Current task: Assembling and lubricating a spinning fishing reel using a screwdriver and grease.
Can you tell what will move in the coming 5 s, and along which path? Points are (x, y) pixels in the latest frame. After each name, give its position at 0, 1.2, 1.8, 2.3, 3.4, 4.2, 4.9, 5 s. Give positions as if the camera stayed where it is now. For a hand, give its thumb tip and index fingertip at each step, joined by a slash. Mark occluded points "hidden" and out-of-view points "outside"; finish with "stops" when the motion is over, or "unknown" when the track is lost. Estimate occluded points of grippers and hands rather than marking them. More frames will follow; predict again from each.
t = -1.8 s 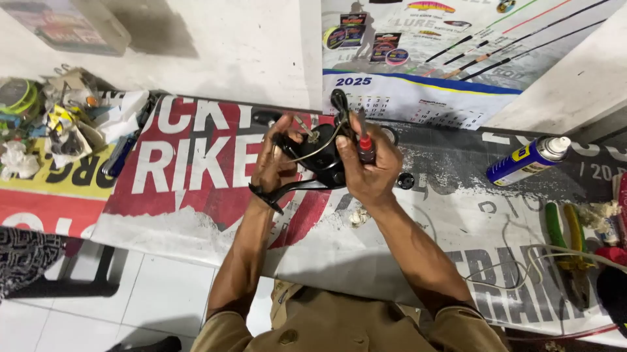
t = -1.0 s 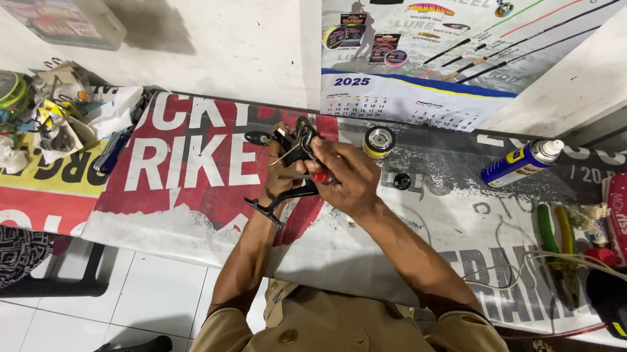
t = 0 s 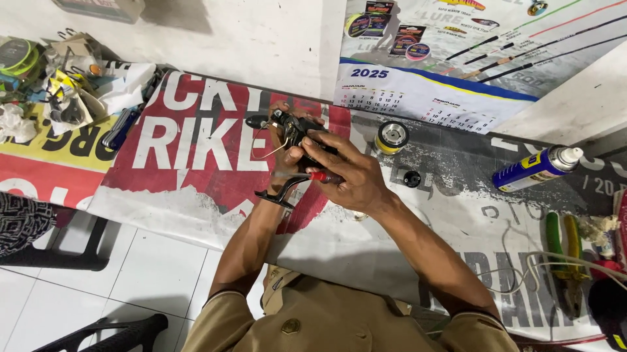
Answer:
black spinning fishing reel: (299, 137) (286, 137) (285, 136) (281, 137) (283, 138) (281, 138) (287, 139) (288, 139)
red-handled screwdriver: (318, 176) (357, 171) (352, 167) (350, 167) (354, 168) (361, 171) stops
left hand: (303, 147)/(306, 132) (302, 159)/(262, 110) (304, 156)/(257, 112) (297, 156)/(253, 112) (301, 154)/(255, 115) (302, 159)/(252, 115) (307, 158)/(259, 118) (307, 162)/(260, 116)
right hand: (312, 168)/(306, 144) (369, 188)/(368, 163) (374, 165)/(372, 171) (385, 162)/(370, 168) (387, 165)/(377, 167) (372, 190)/(380, 158) (378, 178)/(397, 176) (379, 185)/(390, 165)

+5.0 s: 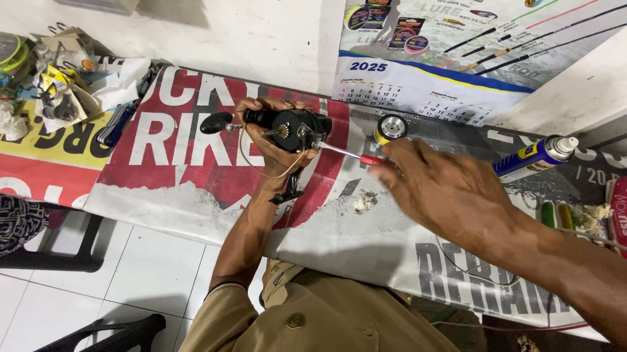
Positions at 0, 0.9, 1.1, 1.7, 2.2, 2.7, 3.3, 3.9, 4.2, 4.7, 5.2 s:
black spinning fishing reel: (291, 130) (291, 131) (289, 131) (289, 131) (290, 132) (293, 132) (296, 131) (301, 129) (302, 130) (306, 130) (308, 132)
red-handled screwdriver: (369, 159) (370, 161) (367, 163) (366, 163) (369, 162) (373, 160) (376, 159) (380, 160) (384, 157) (387, 158) (389, 161)
left hand: (311, 153)/(262, 108) (311, 152)/(261, 110) (307, 148)/(260, 108) (310, 152)/(256, 107) (312, 153)/(262, 111) (315, 149)/(264, 111) (323, 147)/(264, 111) (327, 151)/(271, 109) (329, 151)/(271, 110) (333, 153)/(271, 112) (335, 153)/(275, 114)
right hand: (383, 175)/(393, 155) (381, 176)/(383, 147) (383, 180)/(381, 157) (376, 184)/(387, 156) (382, 180)/(398, 160) (389, 174)/(398, 157) (392, 171)/(396, 157) (396, 177)/(394, 152) (398, 172)/(405, 155) (403, 172)/(404, 159) (406, 176)/(404, 153)

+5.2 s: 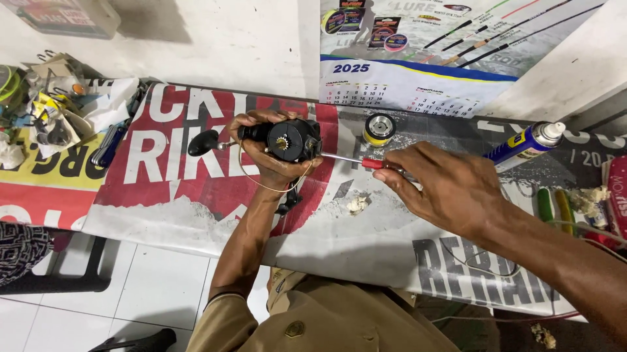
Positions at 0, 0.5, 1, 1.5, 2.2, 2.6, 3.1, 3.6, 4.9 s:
red-handled screwdriver: (371, 163) (370, 161) (373, 161) (372, 161) (368, 163) (365, 165) (368, 168) (358, 161) (362, 166)
right hand: (389, 177)/(386, 154) (383, 174)/(387, 154) (388, 168)/(392, 160) (385, 170)/(387, 162) (386, 179)/(387, 155) (386, 175)/(379, 156) (383, 178)/(361, 164) (389, 178)/(372, 164) (373, 177)/(357, 158)

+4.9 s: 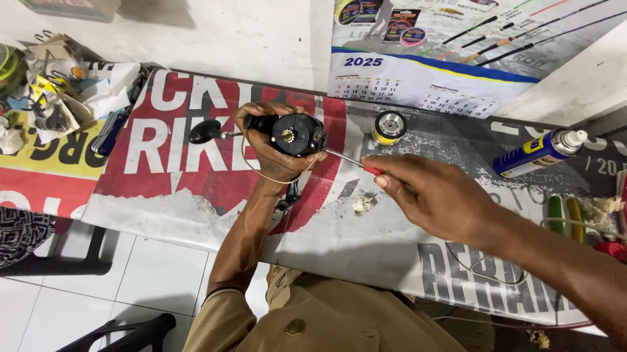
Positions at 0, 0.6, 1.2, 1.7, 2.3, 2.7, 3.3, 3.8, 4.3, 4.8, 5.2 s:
black spinning fishing reel: (294, 135) (297, 135) (316, 149) (322, 142) (317, 146) (325, 134) (304, 137) (311, 135) (318, 126) (310, 120) (316, 130)
red-handled screwdriver: (372, 169) (371, 170) (357, 138) (355, 143) (361, 145) (369, 156) (332, 177) (342, 158) (347, 128) (346, 136) (368, 113)
left hand: (320, 160)/(260, 111) (326, 161)/(264, 112) (299, 176)/(298, 89) (297, 171)/(336, 86) (283, 154)/(311, 107) (280, 159)/(259, 124) (292, 145)/(279, 112) (310, 152)/(301, 103) (342, 151)/(322, 109) (321, 137)/(310, 105) (330, 148)/(320, 120)
right hand: (383, 181)/(367, 160) (384, 177)/(360, 160) (357, 147)/(348, 137) (343, 165)/(344, 150) (329, 174)/(344, 148) (324, 165)/(358, 151) (320, 165)/(329, 161) (309, 163)/(334, 136) (323, 152)/(333, 126) (321, 160)/(337, 130) (331, 127)/(350, 84)

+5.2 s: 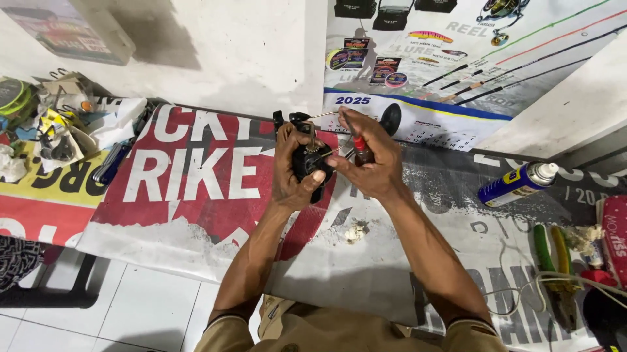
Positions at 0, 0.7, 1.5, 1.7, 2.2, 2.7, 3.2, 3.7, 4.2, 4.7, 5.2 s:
black spinning fishing reel: (312, 159) (304, 161) (303, 161) (304, 161) (303, 172) (302, 171) (265, 155) (234, 147) (268, 154) (282, 162) (284, 164)
red-handled screwdriver: (360, 145) (364, 145) (358, 152) (362, 150) (363, 157) (351, 162) (340, 157) (320, 160) (345, 145) (306, 150) (301, 151)
left hand: (325, 176)/(316, 150) (307, 172)/(309, 144) (305, 174)/(303, 146) (305, 172)/(307, 147) (308, 195)/(309, 157) (306, 190)/(305, 155) (255, 161)/(258, 136) (209, 139)/(225, 129) (233, 146)/(262, 135) (258, 149)/(278, 146) (265, 154)/(276, 144)
right hand: (326, 156)/(343, 119) (339, 148)/(349, 122) (334, 153)/(342, 140) (341, 145)/(343, 136) (335, 150)/(344, 141) (330, 157)/(341, 129) (317, 152)/(325, 128) (317, 167)/(318, 163) (332, 153)/(329, 146) (288, 161)/(288, 151) (282, 170)/(286, 161)

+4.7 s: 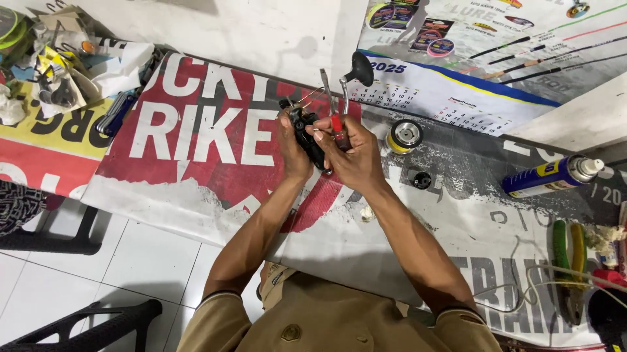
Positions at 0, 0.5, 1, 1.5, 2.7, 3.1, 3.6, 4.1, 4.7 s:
red-handled screwdriver: (336, 123) (330, 124) (338, 117) (329, 124) (340, 114) (341, 112) (338, 118) (337, 109) (358, 137)
left hand: (281, 117)/(302, 116) (289, 124)/(300, 113) (292, 131)/(301, 119) (289, 129)/(297, 117) (294, 132)/(301, 115) (296, 132)/(305, 121) (296, 131)/(308, 120) (316, 135)/(306, 111) (307, 139)/(289, 111)
right hand: (315, 134)/(316, 123) (307, 144)/(313, 134) (312, 142)/(320, 131) (307, 143)/(312, 135) (312, 143)/(320, 133) (317, 144)/(324, 134) (314, 136)/(320, 125) (319, 139)/(323, 125) (370, 156)/(363, 114)

